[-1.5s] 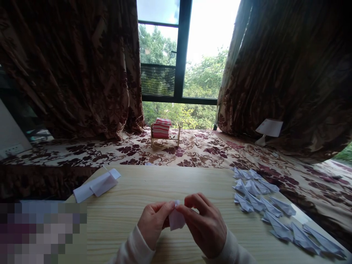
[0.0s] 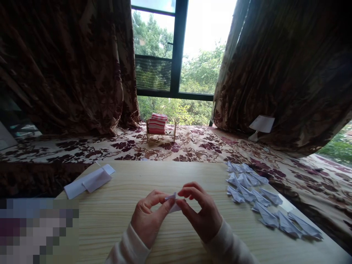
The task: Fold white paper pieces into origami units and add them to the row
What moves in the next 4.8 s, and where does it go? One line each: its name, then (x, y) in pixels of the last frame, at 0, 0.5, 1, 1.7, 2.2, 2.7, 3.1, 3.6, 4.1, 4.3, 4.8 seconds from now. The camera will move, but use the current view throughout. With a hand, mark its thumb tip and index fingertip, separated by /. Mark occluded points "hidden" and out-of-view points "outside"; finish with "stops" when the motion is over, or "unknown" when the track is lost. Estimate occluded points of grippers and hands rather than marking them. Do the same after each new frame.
white folded origami unit: (173, 203) (175, 204) (176, 211) (176, 216) (169, 192) (173, 195) (174, 196) (178, 196) (171, 188) (173, 189) (177, 193)
left hand: (175, 199)/(179, 201) (176, 204)/(180, 201) (178, 206)/(182, 210) (178, 209)/(173, 214) (166, 192)/(163, 195) (169, 195)/(169, 200) (173, 199)/(175, 200) (180, 205)/(182, 209) (171, 197)/(172, 200) (173, 198)/(175, 200) (176, 201)/(180, 211)
right hand: (180, 200)/(178, 199) (181, 201)/(176, 203) (180, 201)/(179, 208) (180, 199)/(181, 210) (178, 204)/(167, 199) (179, 204)/(172, 205) (184, 199)/(177, 200) (185, 199)/(180, 201) (181, 195)/(184, 199) (175, 195)/(176, 199) (177, 194)/(178, 201)

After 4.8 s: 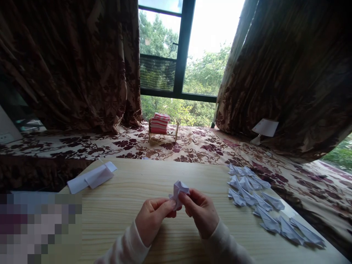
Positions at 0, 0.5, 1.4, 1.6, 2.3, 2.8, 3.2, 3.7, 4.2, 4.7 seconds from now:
white folded origami unit: (179, 193) (179, 192) (180, 198) (181, 201) (183, 201) (184, 200) (183, 197) (180, 197) (180, 205) (181, 203)
left hand: (178, 202)/(182, 211) (180, 203)/(182, 213) (180, 206)/(181, 217) (179, 202)/(180, 216) (182, 209)/(181, 217) (181, 206)/(179, 218) (179, 205)/(181, 209) (169, 198)/(172, 208) (171, 200)/(175, 204) (176, 200)/(179, 206)
right hand: (179, 194)/(180, 202) (181, 193)/(184, 202) (185, 191)/(183, 198) (186, 190)/(183, 198) (187, 190)/(188, 196) (180, 201)/(183, 209) (183, 193)/(187, 205) (183, 198)/(183, 185) (182, 197)/(181, 205) (182, 193)/(183, 201)

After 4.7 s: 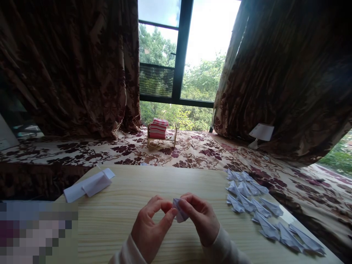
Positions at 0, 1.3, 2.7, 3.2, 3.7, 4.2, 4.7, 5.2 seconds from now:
white folded origami unit: (180, 210) (173, 225) (163, 205) (167, 208) (167, 206) (169, 211) (176, 199) (172, 208)
left hand: (175, 207)/(178, 214) (172, 207)/(167, 219) (164, 199)/(164, 201) (170, 201)/(169, 205) (167, 201)/(166, 202) unknown
right hand: (180, 200)/(182, 208) (174, 206)/(177, 219) (182, 214)/(177, 214) (179, 214)/(176, 215) (182, 211)/(178, 211) (181, 213)/(170, 208) (182, 201)/(180, 201) (177, 207)/(175, 213)

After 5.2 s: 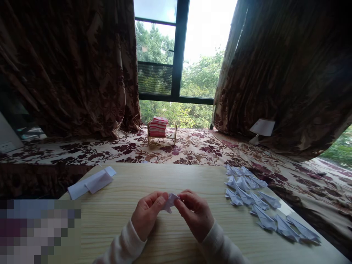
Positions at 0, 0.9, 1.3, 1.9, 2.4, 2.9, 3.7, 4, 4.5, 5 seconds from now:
white folded origami unit: (170, 202) (170, 202) (168, 205) (168, 207) (171, 207) (177, 202) (168, 196) (171, 200) (176, 196) (175, 197)
left hand: (168, 195)/(173, 199) (169, 197)/(172, 195) (169, 196)/(173, 199) (170, 197)/(173, 204) (171, 200)/(177, 204) (164, 204)/(176, 197) (164, 192)/(166, 194) (167, 196)/(169, 204) (164, 198)/(169, 193) (166, 197)/(169, 196)
right hand: (175, 200)/(173, 206) (178, 200)/(177, 198) (178, 203)/(173, 199) (179, 202)/(173, 201) (181, 199)/(176, 201) (180, 190)/(177, 208) (181, 198)/(178, 194) (179, 197)/(176, 202) (183, 191)/(182, 204) (182, 191)/(181, 204)

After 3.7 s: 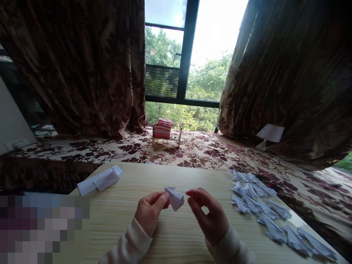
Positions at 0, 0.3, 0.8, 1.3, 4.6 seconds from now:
white folded origami unit: (175, 198) (178, 202) (183, 198) (184, 199) hidden
white rectangular paper piece: (107, 179) (107, 179) (107, 179) (107, 179) (130, 162)
left hand: (171, 194)/(173, 196) (173, 198)/(175, 206) (171, 200)/(176, 195) (173, 199)/(176, 198) (125, 159)/(125, 159)
right hand: (188, 201)/(184, 197) (185, 199)/(183, 205) (190, 194)/(188, 207) (189, 194)/(187, 206) (182, 199)/(178, 194)

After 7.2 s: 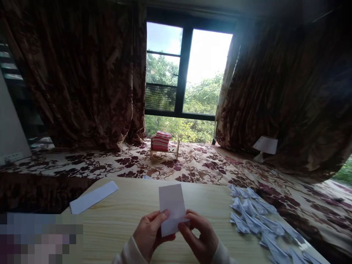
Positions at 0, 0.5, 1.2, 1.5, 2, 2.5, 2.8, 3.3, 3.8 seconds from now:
white rectangular paper piece: (173, 209) (173, 208) (169, 214) (179, 224) (178, 225) (179, 226) (178, 224) stops
left hand: (172, 212)/(174, 214) (173, 213)/(177, 216) (170, 211)/(173, 213) (178, 221)/(185, 231) (174, 215)/(182, 216) (175, 217)/(179, 219) (175, 215)/(179, 218) (175, 219)/(180, 221) (172, 216)/(171, 208)
right hand: (181, 226)/(180, 235) (182, 222)/(185, 231) (180, 229)/(180, 234) (183, 220)/(185, 229) (184, 217)/(184, 216) (186, 217)/(188, 225) (187, 215)/(187, 225) (185, 219)/(182, 209) (184, 218)/(182, 210)

